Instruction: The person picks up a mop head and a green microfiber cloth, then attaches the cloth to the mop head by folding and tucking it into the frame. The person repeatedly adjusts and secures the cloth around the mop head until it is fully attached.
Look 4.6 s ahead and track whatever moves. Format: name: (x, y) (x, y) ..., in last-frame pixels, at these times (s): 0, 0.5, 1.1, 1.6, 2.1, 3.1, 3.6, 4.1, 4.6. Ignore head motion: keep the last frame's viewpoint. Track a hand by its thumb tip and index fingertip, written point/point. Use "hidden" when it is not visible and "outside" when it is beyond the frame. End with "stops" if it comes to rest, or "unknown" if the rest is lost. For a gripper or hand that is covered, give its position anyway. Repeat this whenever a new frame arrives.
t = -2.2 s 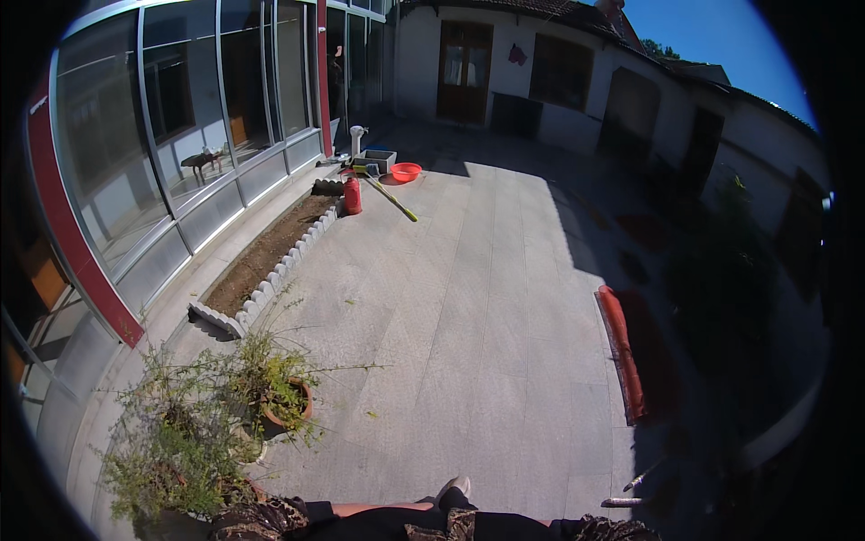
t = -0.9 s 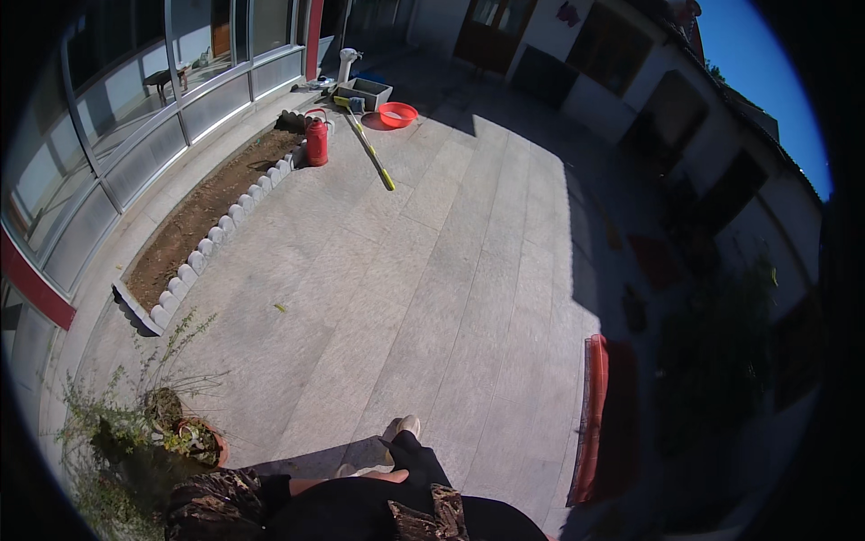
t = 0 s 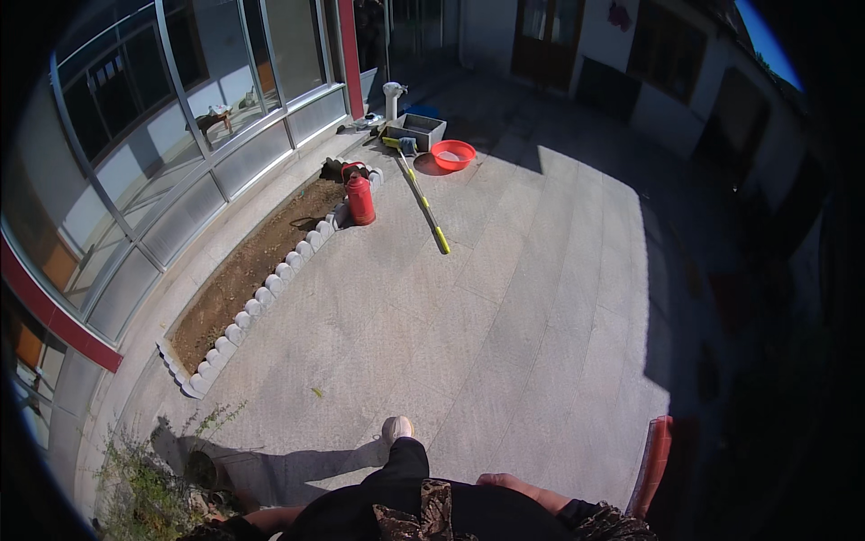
left hand: (330, 511)/(334, 512) (360, 387)/(363, 395) (401, 276)/(401, 290) (391, 224)/(392, 238) (438, 152)/(439, 164) (401, 134)/(404, 142) (401, 129)/(398, 134) stops
right hand: (473, 490)/(471, 496) (446, 394)/(450, 398) (459, 297)/(461, 309) (442, 205)/(447, 217) (446, 177)/(447, 179) (461, 112)/(460, 119) (455, 84)/(448, 96) (460, 86)/(456, 97) (448, 85)/(448, 93)

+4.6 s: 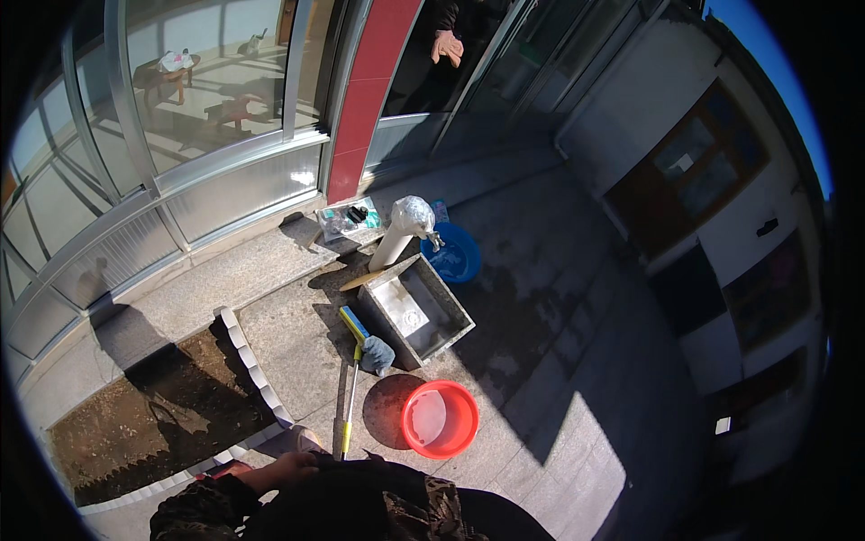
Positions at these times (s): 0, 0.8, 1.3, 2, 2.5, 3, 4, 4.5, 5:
flat mop with blue head and yellow-green handle: (357, 327) (357, 327) (357, 327) (357, 329) (343, 351) (331, 323) stops
green and blue-gray microfiber cloth: (377, 354) (377, 354) (377, 354) (391, 347) (380, 350) (372, 340) (356, 381) (358, 344) (351, 352)
left hand: (315, 473)/(314, 469) (307, 427)/(300, 428) (355, 387)/(344, 383) (358, 382)/(353, 389) (346, 406)/(341, 414) (346, 381)/(344, 382) (329, 385)/(337, 383) (327, 356)/(334, 356) (331, 350)/(334, 350)
right hand: (477, 529)/(461, 524) (407, 395)/(403, 398) (390, 366)/(395, 368) (404, 356)/(407, 349) (398, 360)/(401, 356) (392, 359)/(387, 355) (387, 386)/(383, 390) (389, 338)/(386, 328) (365, 342)/(368, 353)

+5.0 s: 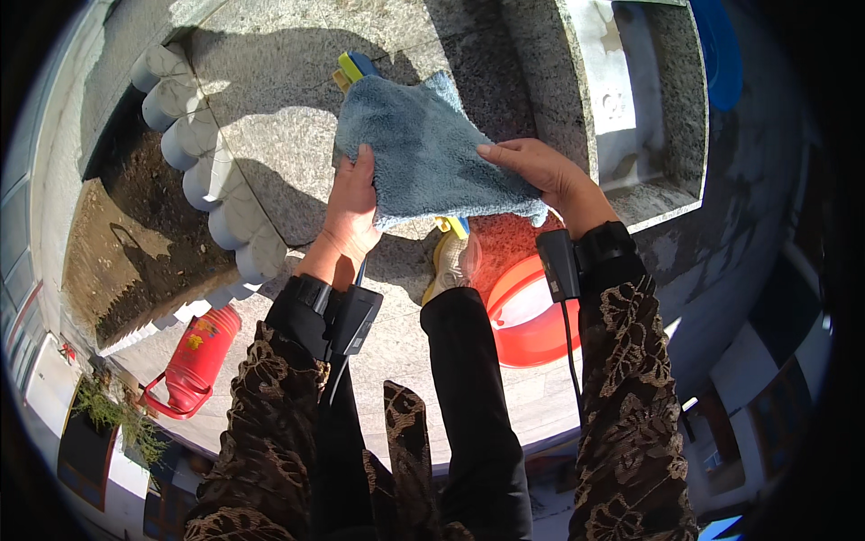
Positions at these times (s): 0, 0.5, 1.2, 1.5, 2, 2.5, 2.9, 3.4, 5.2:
flat mop with blue head and yellow-green handle: (359, 70) (359, 70) (390, 144) (393, 145) (399, 266) hidden hidden hidden hidden
green and blue-gray microfiber cloth: (426, 156) (436, 174) (398, 152) (400, 152) (396, 276) outside outside outside outside
left hand: (365, 142)/(380, 133) (381, 165)/(386, 143) (416, 151)/(395, 150) (405, 147)/(391, 143) (364, 283)/(371, 251) outside/(172, 473) unknown
right hand: (477, 145)/(474, 160) (489, 166)/(494, 132) (429, 187)/(442, 162) (436, 190)/(458, 168) (523, 307)/(531, 264) outside unknown

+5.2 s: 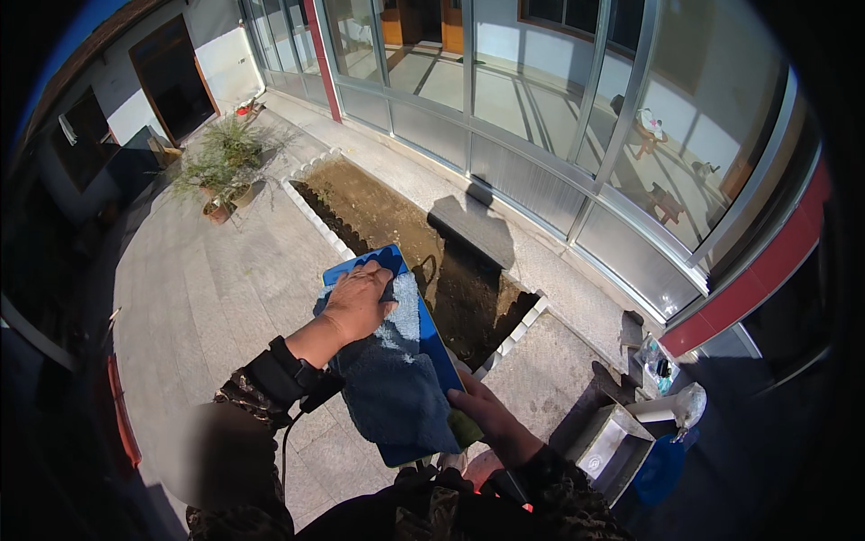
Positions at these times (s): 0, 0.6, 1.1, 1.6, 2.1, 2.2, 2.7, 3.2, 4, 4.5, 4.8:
flat mop with blue head and yellow-green handle: (397, 352) (399, 377) (405, 372) (406, 352) (399, 353) (399, 358) (375, 371) (402, 355) (400, 347) stops
green and blue-gray microfiber cloth: (392, 362) (387, 332) (394, 325) (397, 300) (433, 301) (430, 319) (412, 326) (388, 308) (379, 163) (368, 136) (374, 156)
left hand: (391, 304)/(387, 281) (380, 235)/(376, 210) (409, 409)/(414, 386) (348, 319)/(357, 327) (423, 284)/(414, 287) (450, 368)/(445, 360) (450, 424)/(455, 388) (354, 285)/(373, 284) (323, 79)/(328, 85) (320, 56)/(325, 60) (331, 80)/(327, 85)
right hand: (450, 392)/(434, 378) (446, 387)/(430, 375) (444, 378)/(430, 365) (445, 377)/(432, 363) (432, 382)/(422, 368) (432, 382)/(423, 369) (425, 379)/(426, 350) (429, 381)/(421, 368) stops

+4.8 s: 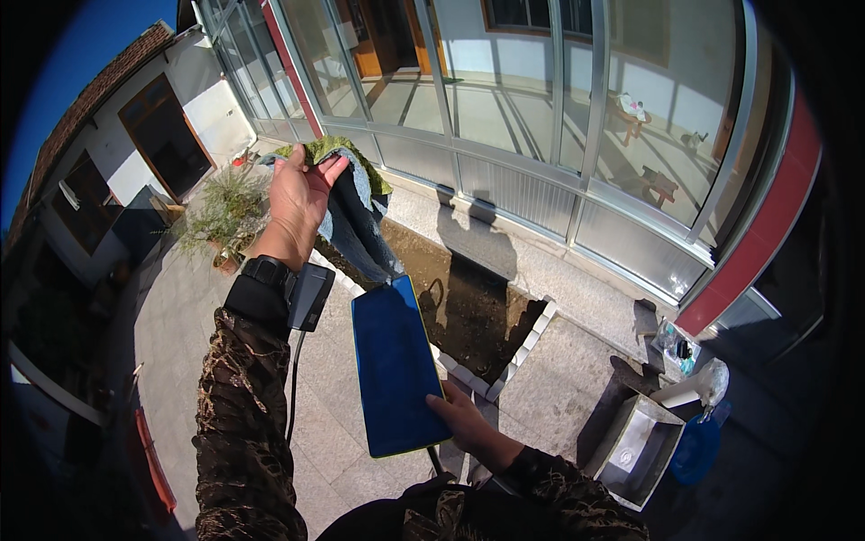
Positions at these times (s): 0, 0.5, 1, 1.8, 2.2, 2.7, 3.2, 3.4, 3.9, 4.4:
flat mop with blue head and yellow-green handle: (399, 365) (404, 364) (404, 361) (416, 365) (419, 367) (424, 363) (419, 367) (415, 371) (409, 371) (410, 377)
green and blue-gray microfiber cloth: (349, 203) (343, 211) (341, 229) (408, 369) (426, 370) (431, 374) (422, 370) (421, 376) (417, 375) (412, 379)
left hand: (298, 143)/(297, 146) (297, 156)/(304, 165) (299, 190)/(303, 192) (380, 423)/(388, 398) (399, 495)/(412, 484) (365, 302)/(361, 293) (388, 254)/(388, 254) (388, 249)/(383, 244) (344, 311)/(337, 314) (334, 314)/(323, 309)
right hand: (427, 397)/(421, 386) (434, 397)/(428, 386) (435, 399)/(429, 385) (444, 399)/(437, 381) (458, 407)/(450, 390) (463, 424)/(456, 404) (452, 434)/(446, 417) stops

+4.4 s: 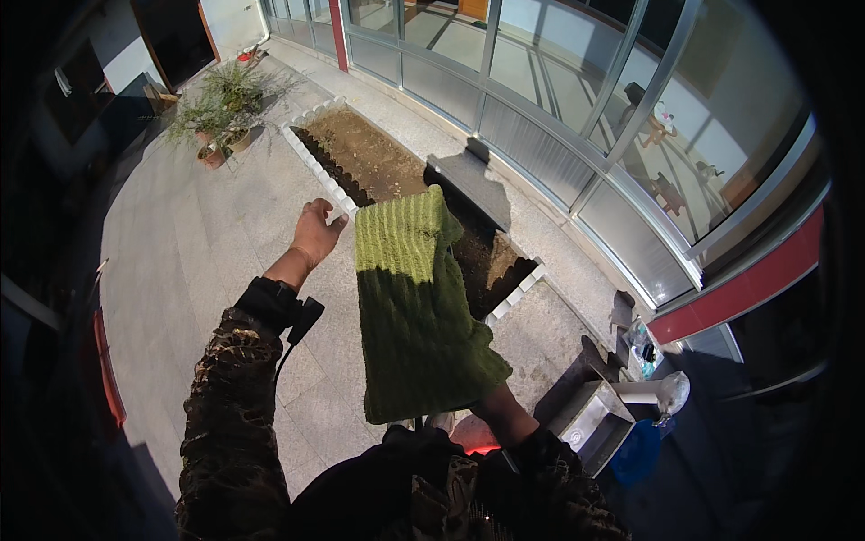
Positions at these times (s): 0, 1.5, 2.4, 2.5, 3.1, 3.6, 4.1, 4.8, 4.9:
flat mop with blue head and yellow-green handle: (419, 308) (415, 308) (417, 310) (418, 309) (417, 304) (416, 311) (425, 309) (439, 309) (436, 308)
green and blue-gray microfiber cloth: (422, 311) (422, 310) (418, 310) (419, 309) (417, 307) (416, 311) (425, 309) (439, 305) (437, 306)
left hand: (345, 221)/(330, 214) (368, 316)/(385, 311) (373, 315)/(388, 319) (374, 314)/(390, 319) (373, 343)/(363, 321) (391, 425)/(400, 420) (369, 371)/(373, 365) (421, 310)/(434, 294) (422, 304)/(437, 290)
right hand: (451, 379)/(447, 354) (482, 407)/(475, 392) (446, 316)/(427, 315) (443, 318)/(428, 315) (444, 331)/(435, 307) (445, 326)/(437, 308) (471, 326)/(451, 312) (491, 326)/(467, 326) (489, 327)/(465, 327)

